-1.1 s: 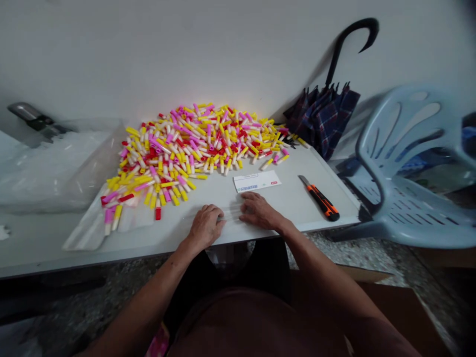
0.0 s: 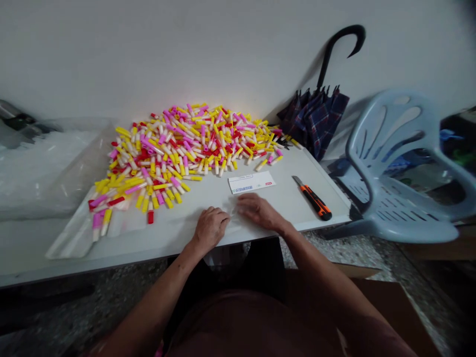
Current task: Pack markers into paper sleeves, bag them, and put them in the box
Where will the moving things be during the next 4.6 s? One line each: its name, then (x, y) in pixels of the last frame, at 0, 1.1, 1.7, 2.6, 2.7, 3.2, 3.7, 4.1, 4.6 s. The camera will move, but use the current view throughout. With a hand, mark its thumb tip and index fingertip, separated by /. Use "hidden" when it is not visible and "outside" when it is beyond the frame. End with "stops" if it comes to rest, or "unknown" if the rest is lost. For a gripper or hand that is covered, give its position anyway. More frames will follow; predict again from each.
white paper sleeve: (251, 182) (272, 203) (267, 218) (242, 217) (235, 215) (220, 216) stops
yellow-capped marker: hidden hidden hidden hidden hidden hidden hidden (233, 171) (226, 209)
left hand: (228, 218)/(230, 222) (227, 216)/(228, 219) (227, 216)/(229, 219) (229, 217)/(231, 219) (226, 215)/(228, 218) (222, 214)/(224, 216) stops
right hand: (241, 209)/(236, 205) (294, 201)/(296, 205) (288, 211)/(290, 215) (252, 205)/(254, 208) (245, 205)/(247, 205) (233, 204)/(237, 201) (219, 170)/(227, 174) (237, 180)/(241, 185) (234, 214)/(236, 216)

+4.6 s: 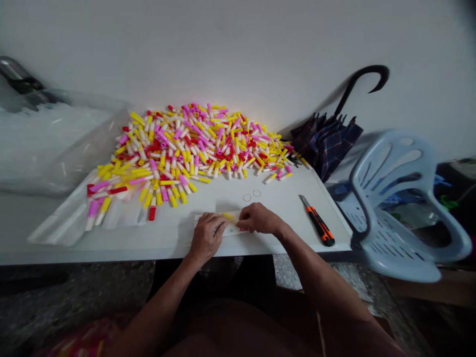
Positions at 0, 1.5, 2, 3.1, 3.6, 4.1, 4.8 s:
white paper sleeve: (224, 224) (215, 223) (208, 224) stops
yellow-capped marker: (232, 218) hidden hidden hidden hidden hidden (202, 225)
yellow-capped marker: hidden hidden hidden (221, 226) (219, 225) (217, 225) (211, 222)
left hand: (226, 222)/(229, 224) (223, 221)/(226, 224) (217, 221)/(219, 224) (217, 221)/(218, 223) (217, 221)/(218, 223) (217, 221)/(219, 223) (208, 221)/(208, 216)
right hand: (241, 225)/(242, 227) (223, 238)/(216, 236) (233, 178)/(235, 180) (228, 229)/(223, 231) (225, 226)/(223, 229) (221, 231)/(225, 234) (218, 227)/(224, 232)

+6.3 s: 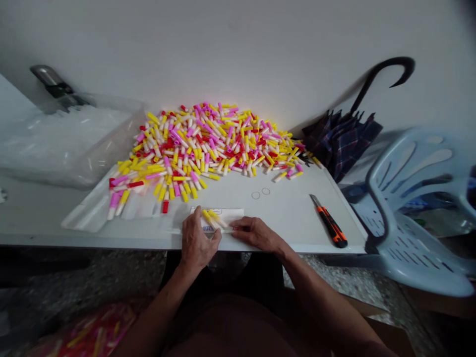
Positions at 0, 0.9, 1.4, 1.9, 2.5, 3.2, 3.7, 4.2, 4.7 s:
yellow-capped marker: hidden hidden hidden (284, 175) (262, 208) (228, 221) (220, 224) hidden hidden
left hand: (216, 228)/(200, 205) (215, 233)/(212, 215) (213, 231)/(213, 213) (222, 229)/(222, 210) (224, 219)/(224, 218) (223, 216)/(222, 218) (224, 218)/(223, 218) (224, 219)/(226, 222) (224, 219)/(225, 222)
right hand: (232, 233)/(227, 229) (232, 245)/(221, 236) (226, 239)/(217, 231) (278, 174)/(283, 179) (265, 213)/(268, 217) (238, 225)/(236, 227) (229, 233)/(230, 235) (243, 202)/(244, 210) (256, 180)/(256, 183)

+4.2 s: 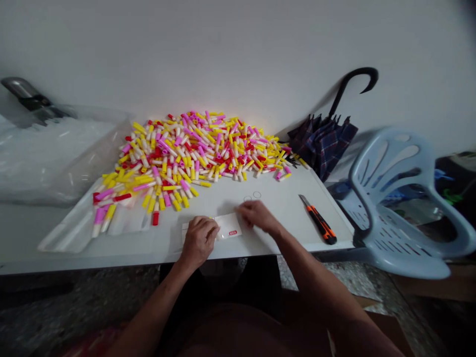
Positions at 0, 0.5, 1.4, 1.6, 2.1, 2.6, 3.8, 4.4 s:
yellow-capped marker: hidden (248, 179) (222, 225) (221, 225) (219, 224) (216, 225) hidden hidden
left hand: (217, 226)/(219, 230) (216, 226)/(218, 229) (218, 227)/(219, 228) (217, 227)/(219, 228) (196, 225)/(193, 213) (217, 229)/(212, 214) (217, 224)/(218, 228) (215, 222)/(216, 227)
right hand: (235, 208)/(236, 215) (246, 185)/(246, 187) (230, 230)/(230, 236) (232, 231)/(228, 234) (230, 230)/(228, 232) (227, 234)/(222, 234) (218, 235)/(229, 226) (217, 228)/(225, 215)

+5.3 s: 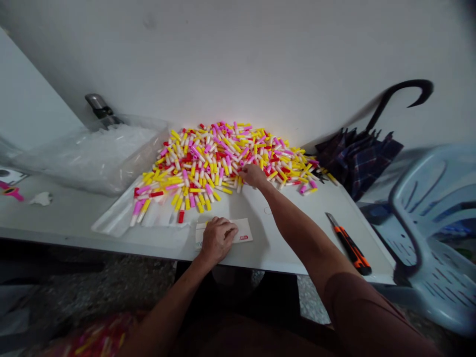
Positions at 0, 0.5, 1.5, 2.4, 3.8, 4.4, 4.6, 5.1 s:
white paper sleeve: (225, 231) (225, 231) (225, 232) (225, 231) (218, 235) (213, 236) stops
red-capped marker: (242, 173) (265, 224) (263, 224) (239, 228) hidden hidden hidden hidden
right hand: (240, 172)/(243, 176) (274, 224)/(272, 226) (264, 219)/(268, 219) (247, 239)/(244, 234) (239, 244)/(229, 235) (233, 247)/(227, 238) (232, 248)/(224, 236) (214, 198)/(219, 204)

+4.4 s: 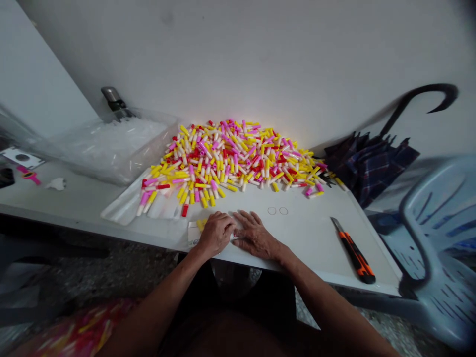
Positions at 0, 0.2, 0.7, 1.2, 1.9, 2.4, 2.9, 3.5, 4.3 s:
pink-capped marker: hidden hidden (217, 190) (252, 208) (230, 228) (231, 226) hidden hidden hidden
red-capped marker: hidden hidden hidden hidden hidden hidden hidden (293, 173) (270, 216)
right hand: (234, 243)/(229, 235) (233, 244)/(226, 233) (218, 195)/(222, 200) (253, 214)/(257, 218) (239, 231)/(235, 234) (231, 230)/(235, 230) (232, 235)/(238, 232) (295, 172)/(295, 176) (271, 227)/(275, 231)

